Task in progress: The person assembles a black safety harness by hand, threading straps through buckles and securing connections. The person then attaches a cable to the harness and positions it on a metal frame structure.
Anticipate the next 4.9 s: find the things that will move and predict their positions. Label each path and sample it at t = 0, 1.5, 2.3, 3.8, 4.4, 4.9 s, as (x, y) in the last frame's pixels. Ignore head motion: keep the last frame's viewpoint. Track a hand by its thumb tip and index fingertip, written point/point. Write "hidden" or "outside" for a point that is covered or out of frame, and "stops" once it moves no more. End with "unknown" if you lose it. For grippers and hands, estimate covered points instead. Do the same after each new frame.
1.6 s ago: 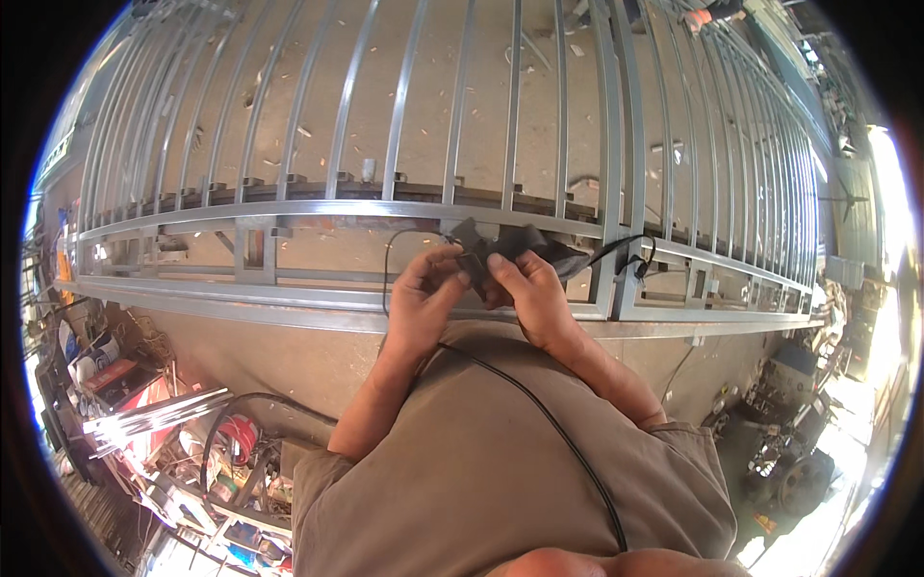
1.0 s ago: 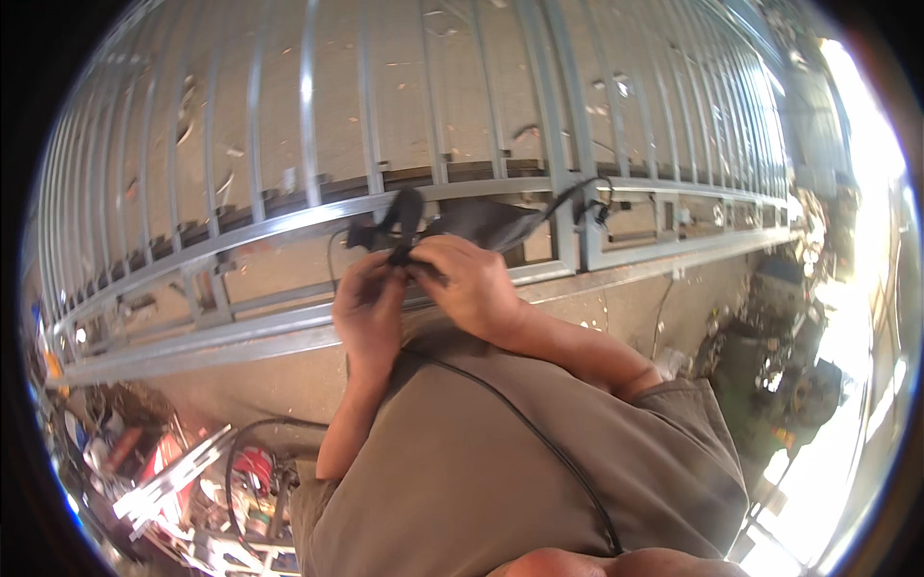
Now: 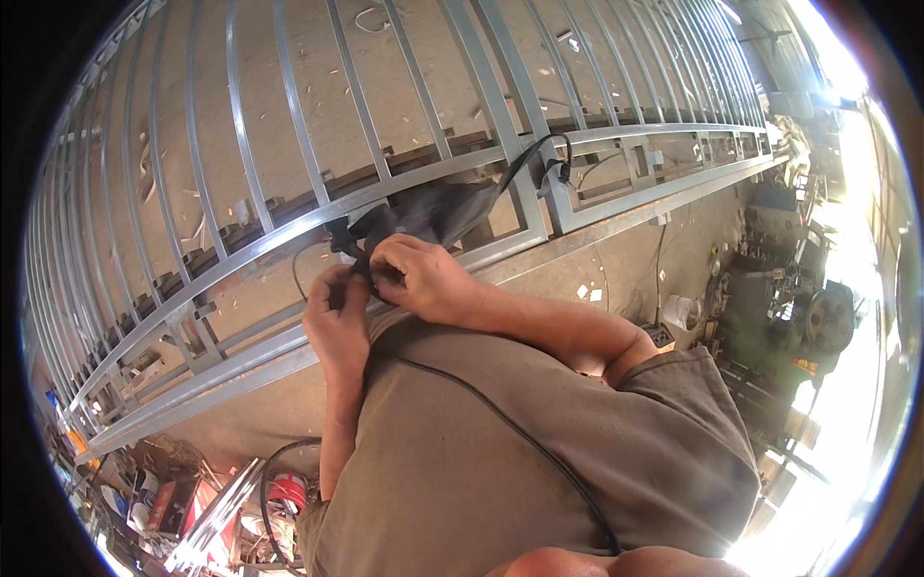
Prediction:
black pouch harness with straps and buckles: (414, 218) (440, 201) (431, 202) (423, 212) stops
left hand: (356, 280)/(351, 270) (431, 249)/(419, 237) (424, 251)/(407, 235) (427, 239)/(419, 229) (396, 239)/(403, 243) (416, 254)/(402, 237)
right hand: (380, 283)/(382, 268) (460, 247)/(459, 226) (446, 244)/(440, 218) (453, 229)/(447, 216) (448, 241)/(440, 221) (442, 238)/(431, 213)

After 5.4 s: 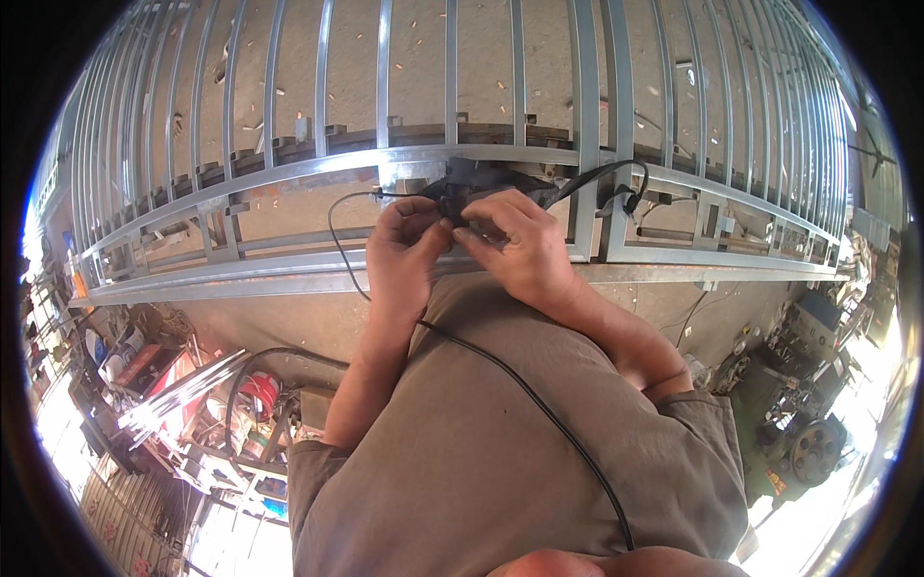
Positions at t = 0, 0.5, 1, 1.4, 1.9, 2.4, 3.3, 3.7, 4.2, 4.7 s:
black pouch harness with straps and buckles: (465, 188) (462, 189) (467, 186) (465, 192) (462, 193) (447, 200) (392, 213) (391, 221) (383, 217) (371, 221)
left hand: (443, 221)/(433, 205) (452, 225)/(438, 210) (453, 231)/(445, 215) (460, 222)/(448, 210) (461, 220)/(448, 215) (440, 237)/(429, 230) (355, 249)/(362, 247) (341, 251)/(349, 251) (342, 255)/(345, 242) (321, 246)/(321, 234)
right hand: (469, 231)/(472, 212) (470, 226)/(475, 209) (471, 227)/(477, 212) (470, 218)/(472, 207) (467, 223)/(468, 215) (448, 242)/(447, 230) (367, 257)/(375, 236) (353, 267)/(352, 255) (362, 272)/(361, 262) (354, 280)/(346, 265)

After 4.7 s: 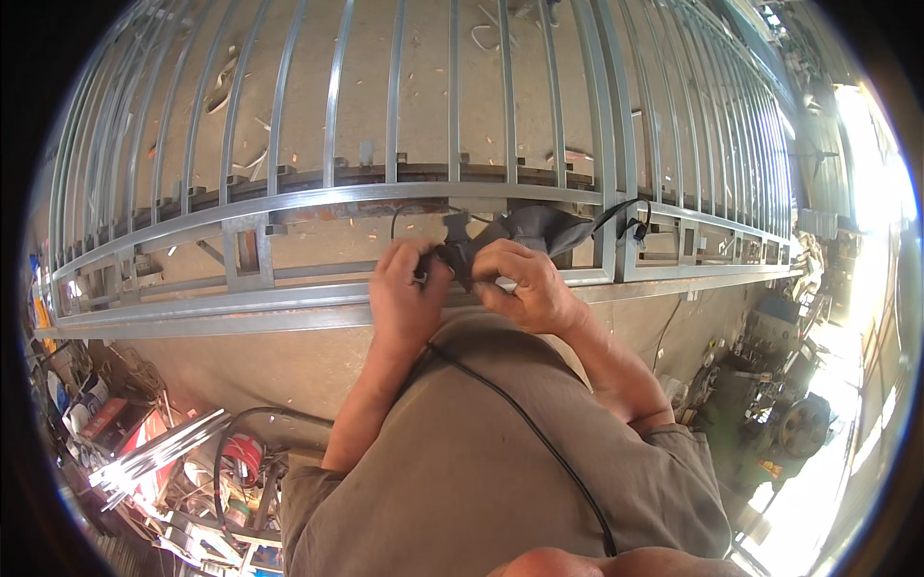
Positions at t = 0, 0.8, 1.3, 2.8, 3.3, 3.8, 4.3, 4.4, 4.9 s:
black pouch harness with straps and buckles: (502, 234) (469, 253) (493, 241) (548, 218) (537, 232) (538, 236) (540, 233) stops
left hand: (432, 260)/(436, 246) (435, 256)/(431, 228) (440, 244)/(440, 224) (515, 254)/(507, 231) (504, 255)/(500, 234) (495, 242)/(498, 219) (502, 235)/(504, 222) (505, 230)/(505, 220) (526, 238)/(522, 230)
right hand: (482, 288)/(478, 272) (476, 272)/(481, 235) (508, 242)/(503, 230) (536, 241)/(529, 243) (565, 222)/(555, 234) (538, 255)/(526, 211) (572, 206)/(567, 183) (573, 209)/(567, 184) (554, 238)/(546, 199)

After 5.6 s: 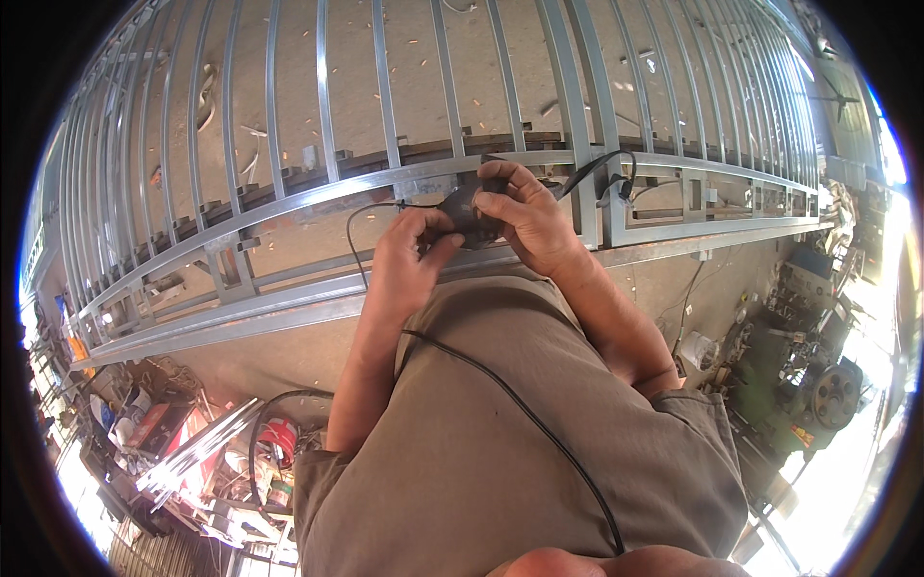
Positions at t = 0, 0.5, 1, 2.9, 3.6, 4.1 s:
left hand: (455, 241)/(445, 227) (451, 220)/(441, 218) (453, 194)/(448, 187) (446, 210)/(442, 202) (433, 209)/(431, 205) (464, 172)/(463, 166)
right hand: (482, 196)/(478, 173) (485, 164)/(486, 138) (462, 193)/(477, 131) (460, 209)/(494, 175) (467, 161)/(487, 144) (486, 181)/(497, 166)

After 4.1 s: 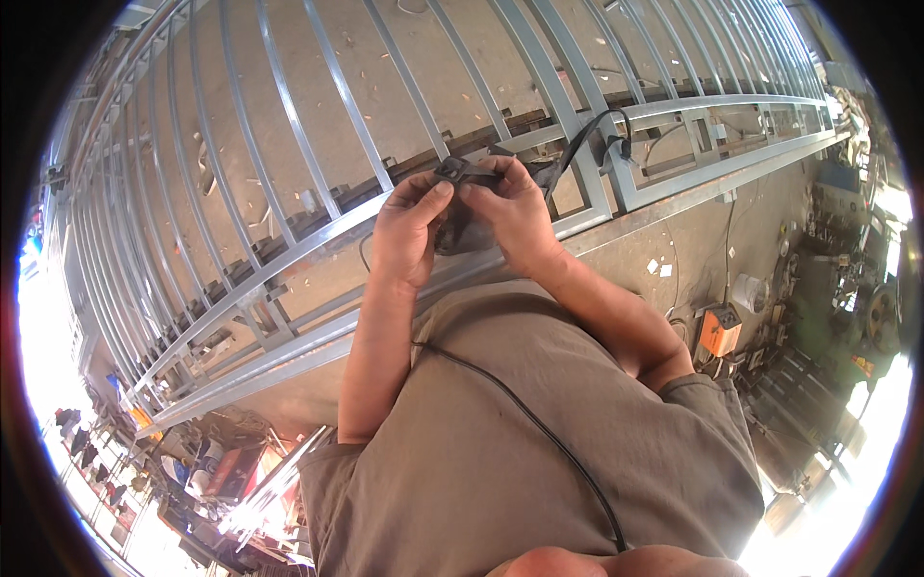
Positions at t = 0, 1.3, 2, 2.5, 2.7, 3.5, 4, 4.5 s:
black pouch harness with straps and buckles: (462, 216) (483, 196) (481, 181) (484, 178) (483, 181) (478, 189) (476, 190) (479, 199)
left hand: (442, 183)/(441, 177) (464, 223)/(475, 226) (447, 234)/(455, 230) (445, 236)/(447, 227) (451, 229)/(455, 221) (438, 217)/(444, 213) (447, 220)/(453, 215) (456, 223)/(463, 216)
right hand: (469, 185)/(477, 166) (490, 205)/(472, 212) (480, 218)/(460, 212) (485, 219)/(470, 208) (485, 220)/(476, 205) (494, 224)/(487, 214) (482, 223)/(477, 220) (495, 219)/(496, 211)

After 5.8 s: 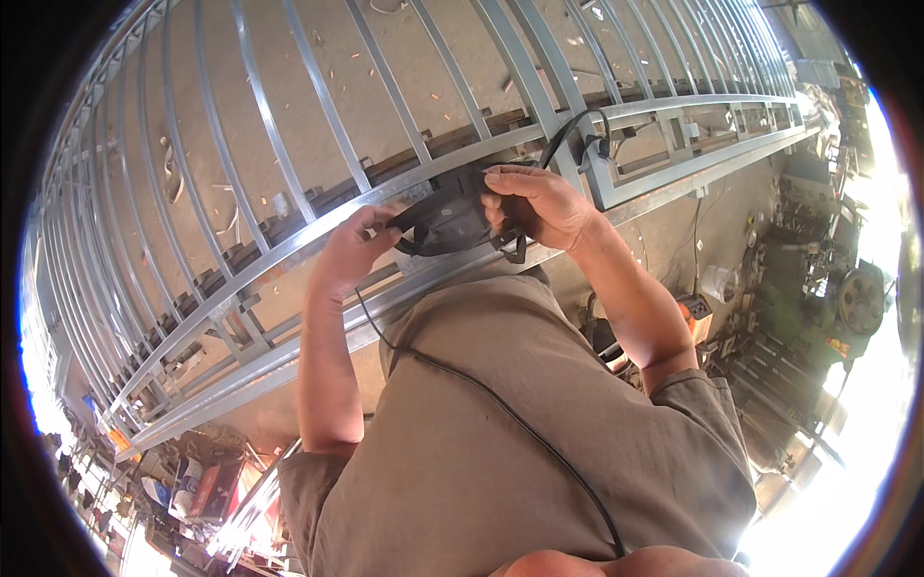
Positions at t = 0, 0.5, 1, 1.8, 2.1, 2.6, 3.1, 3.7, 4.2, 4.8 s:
black pouch harness with straps and buckles: (453, 216) (448, 234) (464, 235) (496, 225) (503, 227) (500, 220) (462, 226) (472, 234) (470, 232) (463, 223)
left hand: (399, 235)/(393, 216) (412, 211)/(415, 210) (390, 212)/(395, 207) (464, 209)/(459, 213) (474, 227)/(474, 217) (492, 222)/(497, 202) (438, 197)/(444, 177) (459, 201)/(457, 190) (445, 174)/(447, 171) (431, 172)/(435, 166)
right hand: (492, 173)/(489, 188) (471, 229)/(465, 215) (521, 235)/(524, 213) (539, 201)/(526, 157) (538, 182)/(534, 162) (517, 180)/(525, 168) (474, 219)/(476, 197) (469, 195)/(469, 181) (468, 199)/(460, 181) (460, 200)/(468, 199)

